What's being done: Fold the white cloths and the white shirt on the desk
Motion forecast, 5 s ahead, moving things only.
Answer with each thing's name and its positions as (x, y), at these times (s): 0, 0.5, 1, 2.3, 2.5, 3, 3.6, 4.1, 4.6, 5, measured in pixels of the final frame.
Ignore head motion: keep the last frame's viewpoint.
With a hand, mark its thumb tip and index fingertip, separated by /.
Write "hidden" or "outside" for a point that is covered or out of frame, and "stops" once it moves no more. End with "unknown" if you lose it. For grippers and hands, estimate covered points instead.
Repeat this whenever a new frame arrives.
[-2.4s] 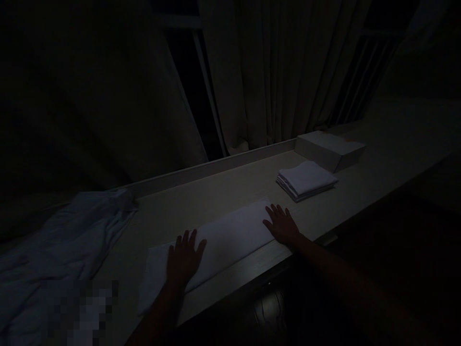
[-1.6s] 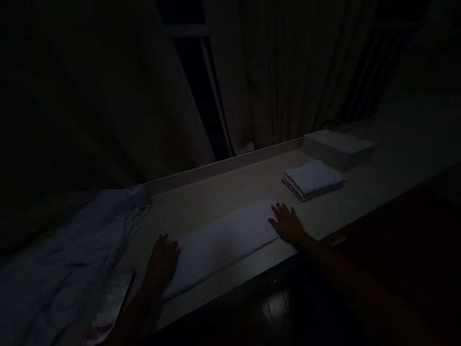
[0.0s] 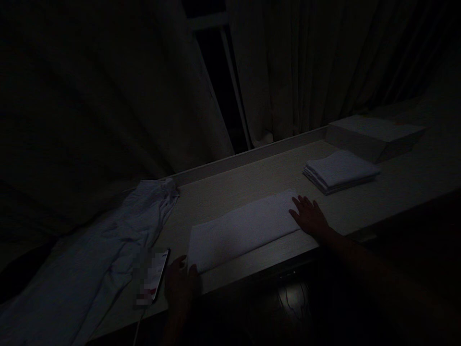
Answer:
left hand: (194, 261)/(186, 255) (267, 242)/(257, 224) (214, 255)/(196, 249) (194, 251)/(188, 248) (196, 252)/(193, 244) (218, 266)/(206, 251) (217, 282)/(202, 265) (222, 285)/(198, 269) (194, 263)/(187, 257) (196, 258)/(185, 255)
right hand: (292, 211)/(294, 198) (292, 212)/(294, 199) (293, 213)/(293, 200) (293, 212)/(293, 199) (293, 213)/(293, 200) (277, 221)/(274, 208) (186, 289)/(185, 269) (185, 252)/(188, 237) (185, 248)/(188, 235) (189, 242)/(188, 234)

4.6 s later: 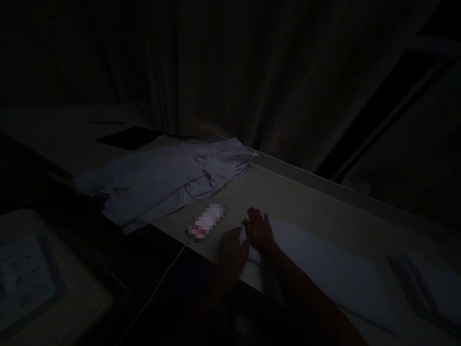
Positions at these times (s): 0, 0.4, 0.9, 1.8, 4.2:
left hand: (245, 240)/(241, 229) (248, 238)/(240, 225) (246, 235)/(242, 225) (245, 230)/(244, 226) (256, 260)/(249, 239)

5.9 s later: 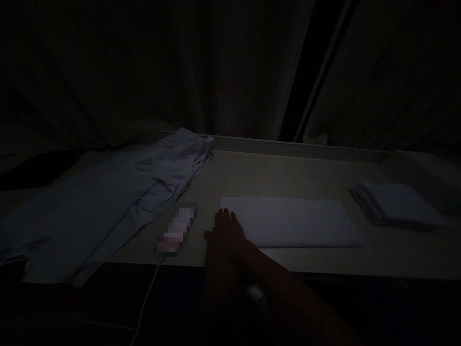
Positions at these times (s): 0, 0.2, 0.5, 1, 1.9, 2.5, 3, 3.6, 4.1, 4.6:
left hand: (234, 242)/(236, 223) (238, 246)/(235, 230) (239, 247)/(228, 227) (239, 247)/(234, 228) (247, 253)/(242, 230) (308, 246)/(307, 230) (316, 249)/(318, 232) (335, 255)/(332, 238) (337, 258)/(328, 239) unknown
right hand: (206, 233)/(214, 217) (207, 217)/(217, 202) (209, 211)/(218, 196) (225, 239)/(225, 220) (324, 215)/(322, 204) (325, 221)/(327, 211) (319, 246)/(318, 227) (360, 240)/(357, 240) (347, 242)/(347, 245) (351, 245)/(351, 241)

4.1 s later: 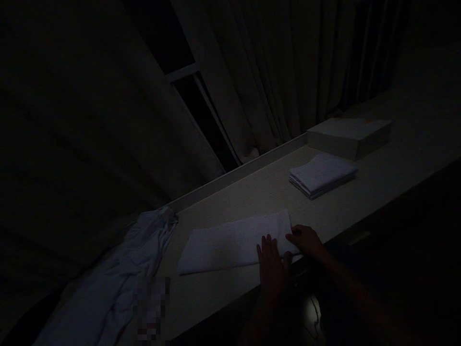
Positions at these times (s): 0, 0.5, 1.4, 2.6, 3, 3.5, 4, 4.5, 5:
right hand: (288, 235)/(292, 237) (292, 235)/(295, 230) (292, 244)/(286, 231) (281, 248)/(276, 233) (281, 219)/(283, 216) (279, 218)/(279, 213) (286, 214)/(284, 204) (290, 213)/(287, 204) (282, 212)/(277, 207)

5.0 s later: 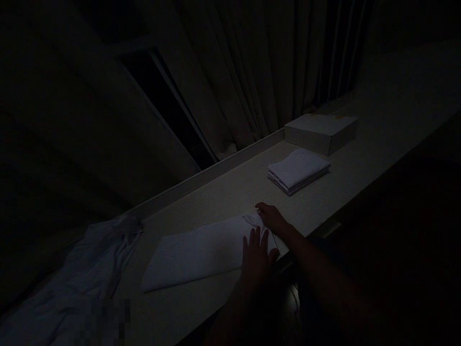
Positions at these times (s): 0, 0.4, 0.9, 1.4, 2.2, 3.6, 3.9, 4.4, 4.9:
left hand: (274, 250)/(268, 232) (276, 248)/(267, 228) (275, 249)/(267, 229) (244, 221)/(244, 212) (238, 212)/(237, 214) (272, 252)/(266, 230) (272, 252)/(265, 229) (272, 252)/(265, 229) (268, 250)/(269, 230)
right hand: (260, 212)/(254, 207) (265, 208)/(260, 202) (271, 203)/(266, 196) (265, 214)/(263, 211) (267, 213)/(262, 206) (268, 225)/(272, 223) (270, 222)/(274, 223) (277, 243)/(278, 235) (246, 252)/(245, 233)

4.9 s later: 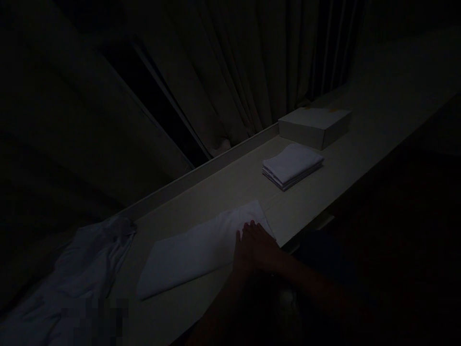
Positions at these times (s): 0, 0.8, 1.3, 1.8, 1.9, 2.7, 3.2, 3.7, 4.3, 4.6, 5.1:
long folded white cloth: (207, 248) (207, 248) (207, 248) (206, 264) (206, 264) (204, 265) (200, 267) stops
right hand: (242, 248)/(241, 230) (245, 216)/(249, 204) (246, 227)/(245, 213) (249, 227)/(250, 216) (249, 228)/(250, 216) unknown

